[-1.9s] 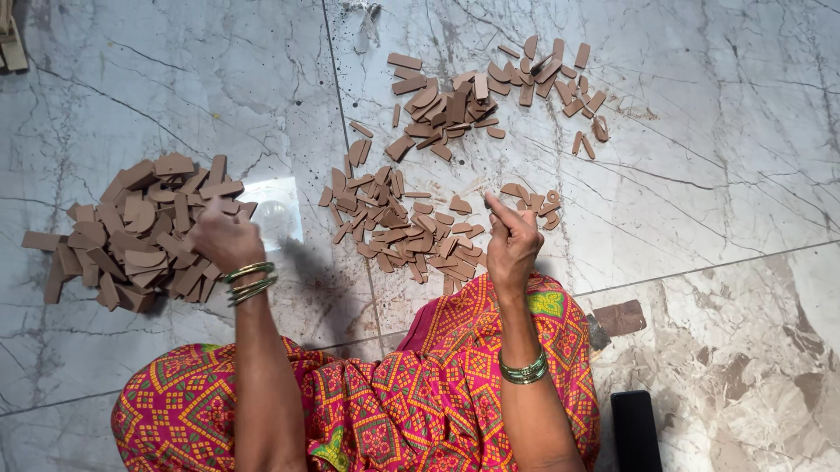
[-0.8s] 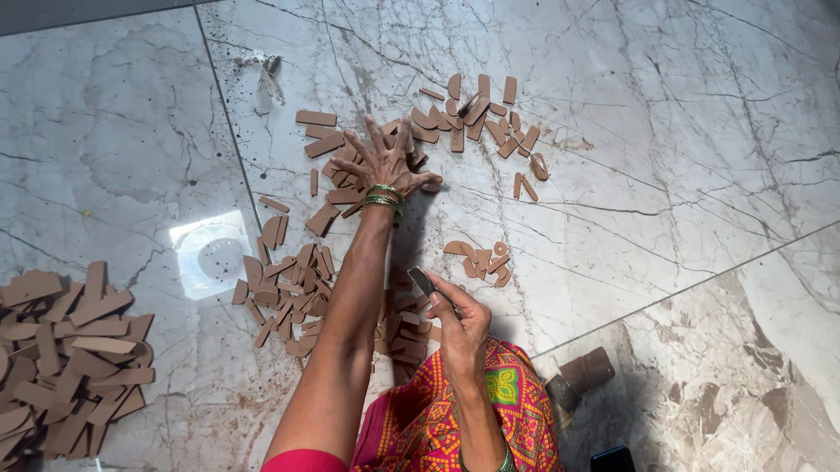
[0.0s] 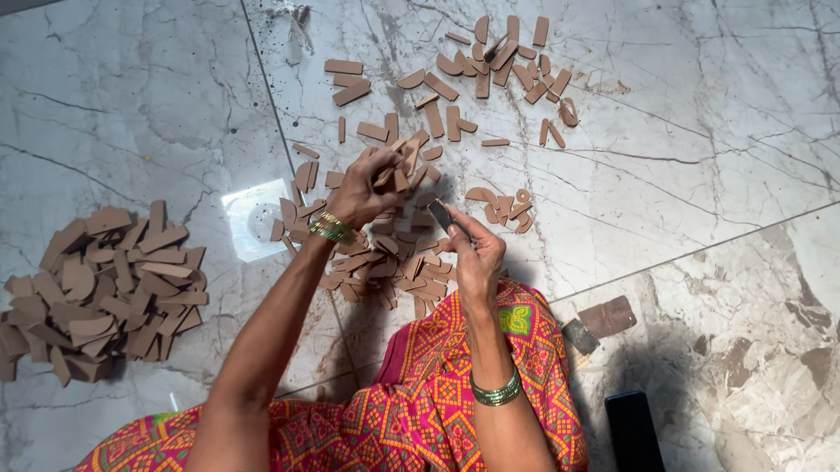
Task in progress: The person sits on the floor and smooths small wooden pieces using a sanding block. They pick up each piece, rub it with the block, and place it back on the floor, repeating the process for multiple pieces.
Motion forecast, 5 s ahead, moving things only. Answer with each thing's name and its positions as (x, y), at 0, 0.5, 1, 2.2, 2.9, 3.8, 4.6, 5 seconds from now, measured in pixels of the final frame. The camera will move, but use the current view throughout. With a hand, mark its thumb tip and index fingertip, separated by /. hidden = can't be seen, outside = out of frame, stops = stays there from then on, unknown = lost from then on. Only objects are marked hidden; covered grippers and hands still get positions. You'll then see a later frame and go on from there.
dark sanding block: (444, 216) (462, 205) (463, 204) (410, 251) (334, 274) (300, 307) (299, 305) (307, 289)
handful of small wooden pieces: (398, 168) (373, 234) hidden hidden hidden hidden hidden hidden
flat oblong wooden piece: hidden hidden hidden (312, 272) (336, 261) (328, 281) (329, 278) (327, 294)
left hand: (394, 194)/(399, 169) (315, 282)/(306, 214) (361, 240)/(349, 202) (279, 265)/(307, 240) (289, 249)/(331, 232) (246, 292)/(322, 226) (239, 306)/(306, 222) (248, 314)/(296, 231)
right hand: (450, 229)/(450, 208) (469, 215)/(470, 194) (469, 214)/(471, 191) (422, 264)/(416, 239) (362, 302)/(328, 285) (339, 311)/(308, 297) (340, 317)/(308, 301) (340, 318)/(307, 299)

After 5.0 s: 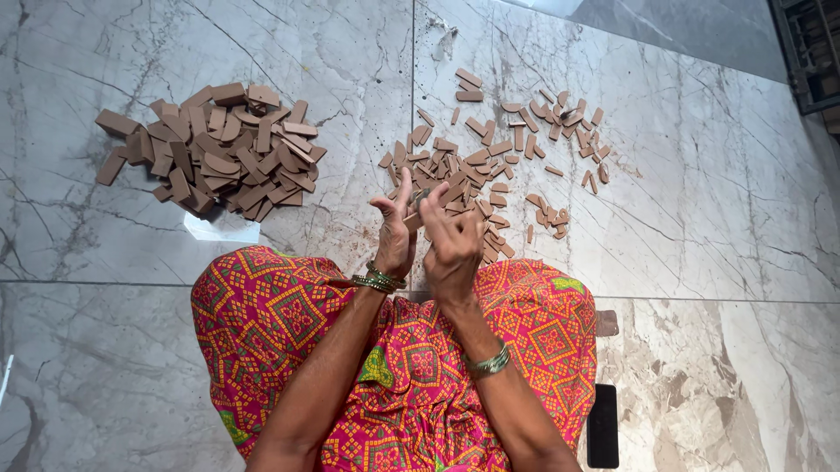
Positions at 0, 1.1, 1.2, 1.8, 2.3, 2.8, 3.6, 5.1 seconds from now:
dark sanding block: (423, 199) (406, 212) (404, 214) (423, 192) (439, 216) (440, 208) (408, 213) (433, 207)
left hand: (369, 200)/(399, 168) (357, 191)/(418, 181) (358, 192)/(420, 180) (356, 192)/(428, 176) (385, 190)/(415, 174) (423, 201)/(434, 184) (364, 186)/(435, 173) (433, 226)/(437, 215)
right hand: (435, 233)/(420, 206) (432, 244)/(414, 215) (429, 243)/(411, 215) (428, 224)/(416, 200) (448, 219)/(449, 199) (440, 208)/(444, 197) (419, 240)/(410, 215) (444, 235)/(431, 206)

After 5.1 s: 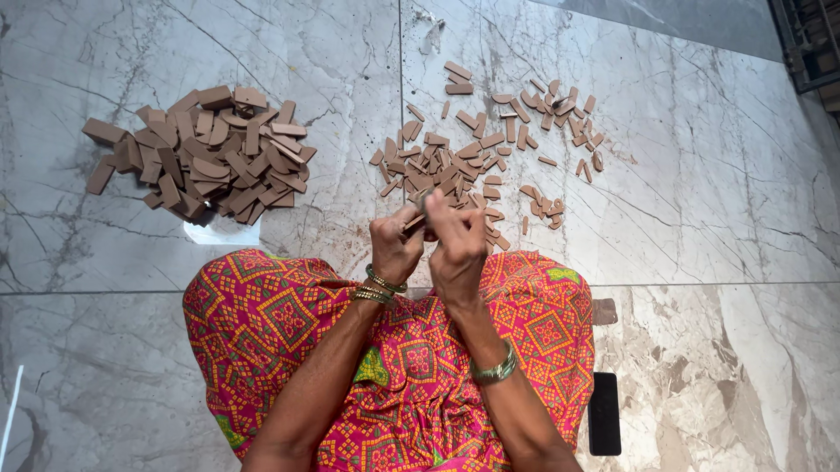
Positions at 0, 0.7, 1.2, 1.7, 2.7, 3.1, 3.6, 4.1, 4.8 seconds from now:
dark sanding block: (425, 203) (409, 219) (401, 224) (395, 229) (421, 204) (442, 205) (449, 206) (439, 211) (453, 203)
flat oblong wooden piece: (413, 222) (405, 220) (416, 214) (416, 212) (407, 220) (412, 210) (403, 199) (412, 210) (418, 216)
left hand: (427, 222)/(430, 211) (420, 225)/(422, 205) (424, 225)/(425, 209) (431, 223)/(428, 200) (418, 223)/(419, 213) (427, 211)/(430, 199) (416, 203)/(421, 197) (419, 217)/(421, 207) (424, 218)/(426, 208)
right hand: (438, 231)/(422, 202) (438, 234)/(418, 213) (439, 235)/(418, 209) (437, 231)/(414, 212) (439, 239)/(419, 213) (453, 218)/(452, 191) (457, 220)/(459, 193) (452, 229)/(439, 203) (465, 230)/(451, 197)

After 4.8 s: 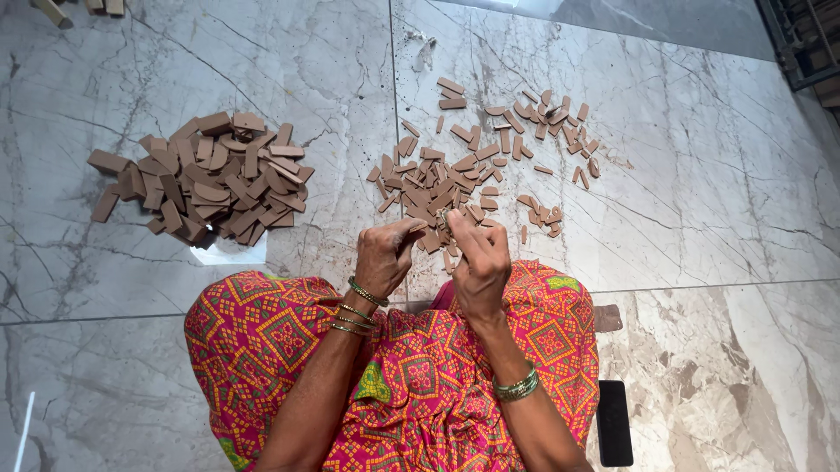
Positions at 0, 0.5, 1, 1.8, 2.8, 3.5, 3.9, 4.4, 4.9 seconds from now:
dark sanding block: (449, 216) (422, 222) (410, 229) (431, 227) (437, 240) (465, 227) (425, 212) (409, 219) (453, 226)
flat oblong wooden piece: (416, 229) (412, 230) (412, 228) (411, 226) (412, 227) (400, 218) (408, 230) (396, 236) (412, 217)
left hand: (421, 232)/(423, 222) (412, 232)/(418, 219) (409, 230)/(418, 217) (399, 223)/(407, 208) (400, 227)/(407, 204) (407, 221)/(407, 209) (412, 228)/(410, 221) (414, 229)/(412, 224) (412, 222)/(413, 209)
right hand: (463, 242)/(446, 210) (452, 250)/(433, 221) (450, 245)/(423, 230) (447, 239)/(431, 225) (444, 241)/(441, 225) (470, 238)/(469, 216) (437, 245)/(421, 217) (429, 241)/(414, 223) (461, 226)/(460, 208)

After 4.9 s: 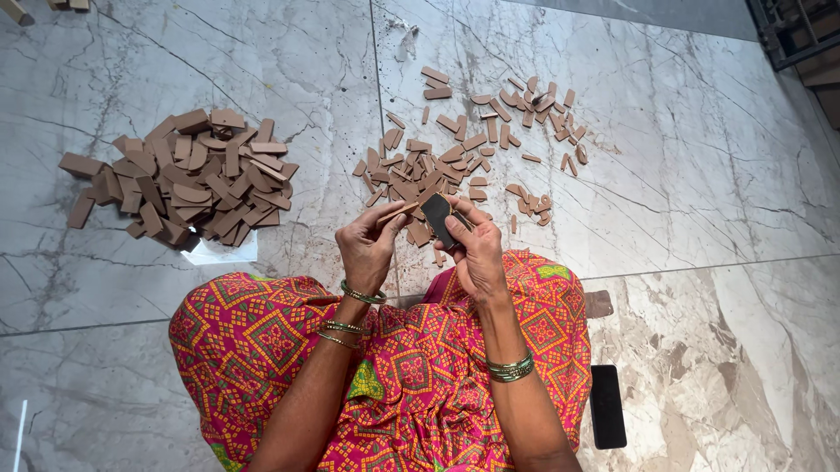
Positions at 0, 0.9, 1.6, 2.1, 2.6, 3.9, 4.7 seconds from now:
dark sanding block: (442, 219) (408, 209) (389, 225) (387, 223) (413, 203) (410, 207) (431, 221)
flat oblong wooden piece: (400, 211) (389, 221) (402, 213) (410, 214) (399, 224) (400, 229) (405, 217)
left hand: (400, 216)/(401, 203) (394, 217)/(390, 214) (394, 220)/(388, 227) (401, 226)/(394, 227) (395, 229)/(388, 234) (391, 231)/(390, 225) (401, 220)/(395, 219)
right hand: (450, 218)/(449, 200) (426, 222)/(414, 203) (417, 227)/(403, 209) (417, 237)/(402, 215) (416, 229)/(407, 211) (426, 229)/(408, 206) (437, 212)/(430, 196)

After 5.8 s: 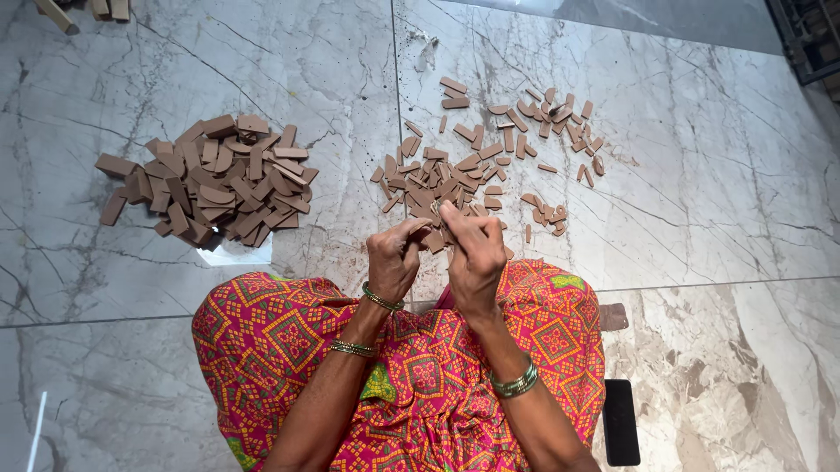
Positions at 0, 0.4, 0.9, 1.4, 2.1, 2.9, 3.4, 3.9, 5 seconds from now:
dark sanding block: (441, 211) (433, 215) (431, 217) (458, 229) (452, 230) (461, 219) (448, 222) (455, 219) (390, 250)
left hand: (413, 238)/(426, 220) (412, 235)/(426, 221) (416, 234)/(424, 222) (414, 230)/(430, 214) (412, 241)/(425, 226) (420, 234)/(429, 219) (423, 235)/(429, 224) (427, 238)/(441, 222) (345, 204)/(433, 204)
right hand: (451, 226)/(437, 205) (446, 234)/(434, 210) (454, 228)/(433, 210) (461, 230)/(460, 217) (455, 230)/(454, 222) (465, 218)/(464, 212) (440, 229)/(447, 219) (456, 225)/(459, 211) (418, 263)/(394, 237)

